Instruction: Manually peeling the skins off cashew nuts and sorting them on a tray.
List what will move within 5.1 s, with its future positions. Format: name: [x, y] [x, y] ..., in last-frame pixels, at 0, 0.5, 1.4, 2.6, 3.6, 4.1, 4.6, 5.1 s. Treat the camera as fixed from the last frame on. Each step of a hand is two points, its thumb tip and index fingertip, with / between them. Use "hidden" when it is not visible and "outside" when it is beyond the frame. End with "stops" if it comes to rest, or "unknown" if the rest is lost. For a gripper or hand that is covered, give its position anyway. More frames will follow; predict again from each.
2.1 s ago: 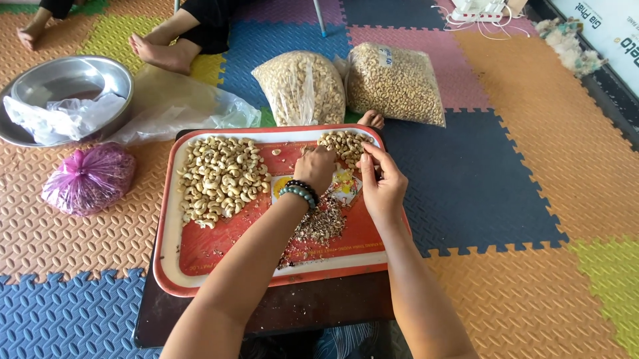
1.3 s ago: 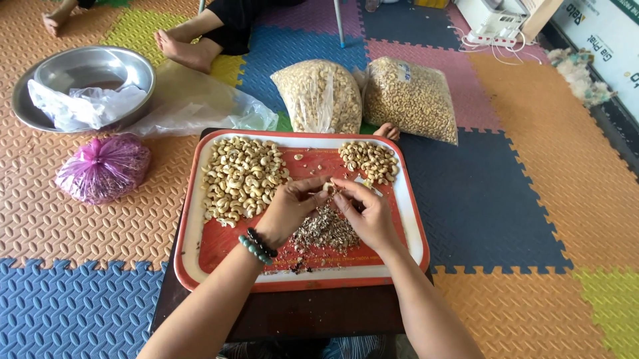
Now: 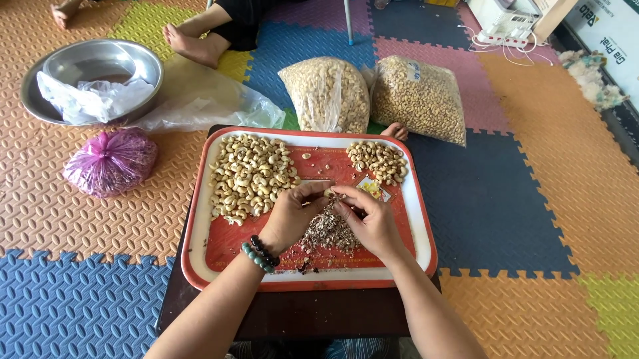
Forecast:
small dark-handled peeling knife: [356, 209] [400, 232] [351, 206] [350, 202] [358, 207] stops

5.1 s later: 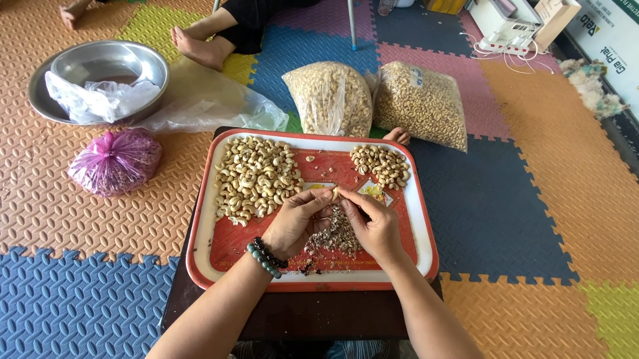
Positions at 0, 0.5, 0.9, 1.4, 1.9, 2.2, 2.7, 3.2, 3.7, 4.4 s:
small dark-handled peeling knife: [361, 212] [368, 207] [415, 195] [415, 194] [406, 193] [408, 192] [404, 194] [367, 207] [422, 195] [411, 193]
small cashew piece: [310, 158] [310, 158] hidden hidden hidden hidden [329, 157] [338, 186] [323, 169] [307, 150]
left hand: [329, 192]/[334, 191] [327, 191]/[333, 197] [312, 166]/[315, 159] [323, 167]/[321, 169] [306, 163]/[311, 166] [309, 155]/[312, 156] [321, 159]/[330, 149] [344, 191]/[342, 178] [321, 169]/[329, 161] [367, 179]/[368, 172]
right hand: [346, 201]/[341, 191] [352, 199]/[348, 187] [402, 177]/[400, 165] [404, 179]/[401, 166] [396, 178]/[393, 166] [397, 178]/[395, 166] [393, 180]/[389, 168] [351, 197]/[345, 183] [410, 178]/[410, 164] [399, 178]/[399, 166]

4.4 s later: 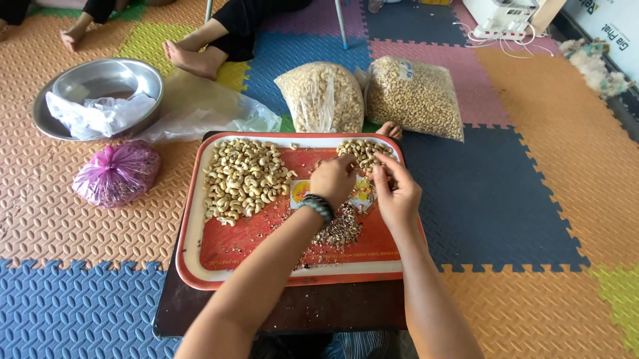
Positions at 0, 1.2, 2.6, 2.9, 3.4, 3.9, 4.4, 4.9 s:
small dark-handled peeling knife: [389, 181] [345, 201] [342, 209] [342, 203] [342, 205] [344, 204] [344, 208] [356, 201]
cashew nut: [350, 167] [321, 185] [315, 191] [318, 191] [318, 190] [320, 191] [319, 191] [312, 187]
left hand: [353, 172]/[354, 165] [319, 189]/[318, 179] [317, 197]/[318, 188] [319, 197]/[319, 187] [318, 195]/[319, 185] [322, 197]/[321, 187] [321, 196]/[322, 189] [314, 189]/[315, 183]
right hand: [377, 167]/[375, 155] [327, 192]/[321, 180] [327, 200]/[318, 192] [326, 194]/[319, 184] [324, 196]/[320, 184] [330, 195]/[323, 186] [330, 196]/[320, 185] [337, 189]/[331, 180]

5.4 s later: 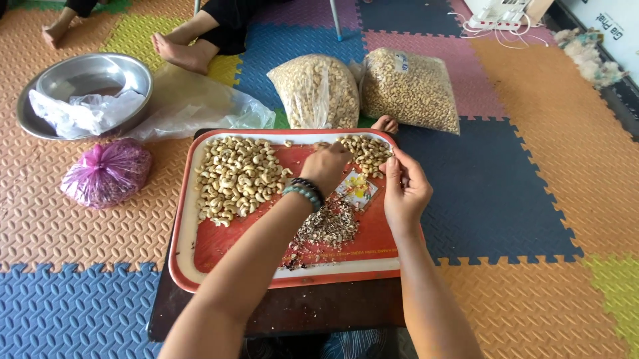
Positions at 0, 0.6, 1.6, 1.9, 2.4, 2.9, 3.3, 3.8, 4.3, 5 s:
small dark-handled peeling knife: [403, 179] [373, 181] [338, 203] [338, 204] [383, 217] [338, 201] [339, 202] [339, 205] [384, 223] [388, 219]
cashew nut: hidden [336, 171] [312, 190] [313, 192] [309, 192] [306, 182] [314, 189] stops
left hand: [339, 160]/[349, 160] [333, 176]/[332, 164] [305, 190]/[309, 183] [306, 191]/[310, 184] [305, 189]/[310, 185] [301, 185]/[305, 174] [310, 195]/[311, 184] [310, 196]/[309, 177] [309, 198]/[311, 183] [310, 197]/[314, 185]
right hand: [393, 160]/[394, 149] [355, 170]/[354, 163] [315, 200]/[313, 183] [316, 202]/[313, 186] [322, 197]/[309, 183] [318, 192]/[313, 177] [320, 193]/[314, 181] [318, 198]/[315, 184] [325, 197]/[318, 187] [328, 198]/[313, 185]

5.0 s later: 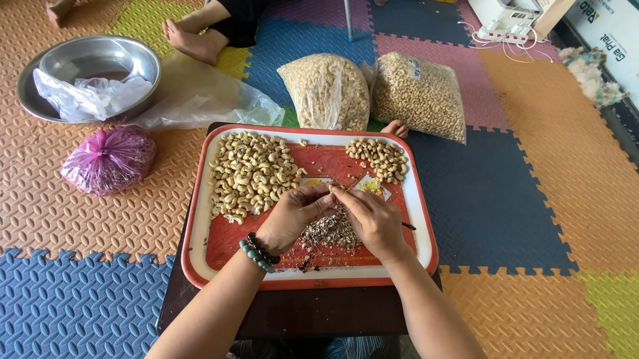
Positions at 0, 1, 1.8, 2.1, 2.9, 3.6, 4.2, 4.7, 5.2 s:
small dark-handled peeling knife: [407, 225] [360, 207] [408, 225] [360, 206] [356, 207] [357, 209] [356, 210] [403, 230] [358, 212]

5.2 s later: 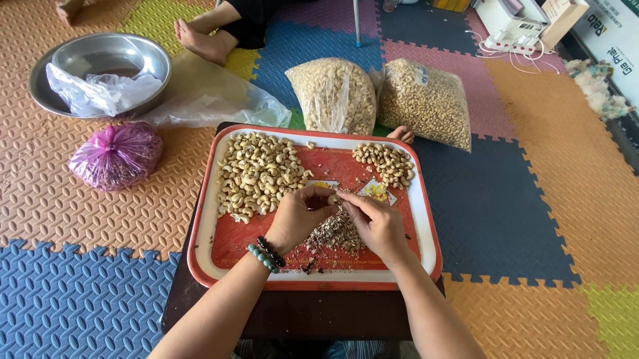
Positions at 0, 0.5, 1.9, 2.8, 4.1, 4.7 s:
small dark-handled peeling knife: [363, 214] [408, 233] [375, 205] [411, 190] [372, 199] [365, 206]
left hand: [336, 212]/[331, 195] [335, 211]/[333, 196] [326, 192]/[334, 192] [338, 168]/[342, 161] [342, 199]/[341, 194] [335, 191]/[333, 185]
right hand: [347, 204]/[340, 195] [346, 205]/[338, 195] [359, 194]/[356, 182] [395, 174]/[395, 168] [348, 197]/[365, 163] [347, 198]/[342, 183]

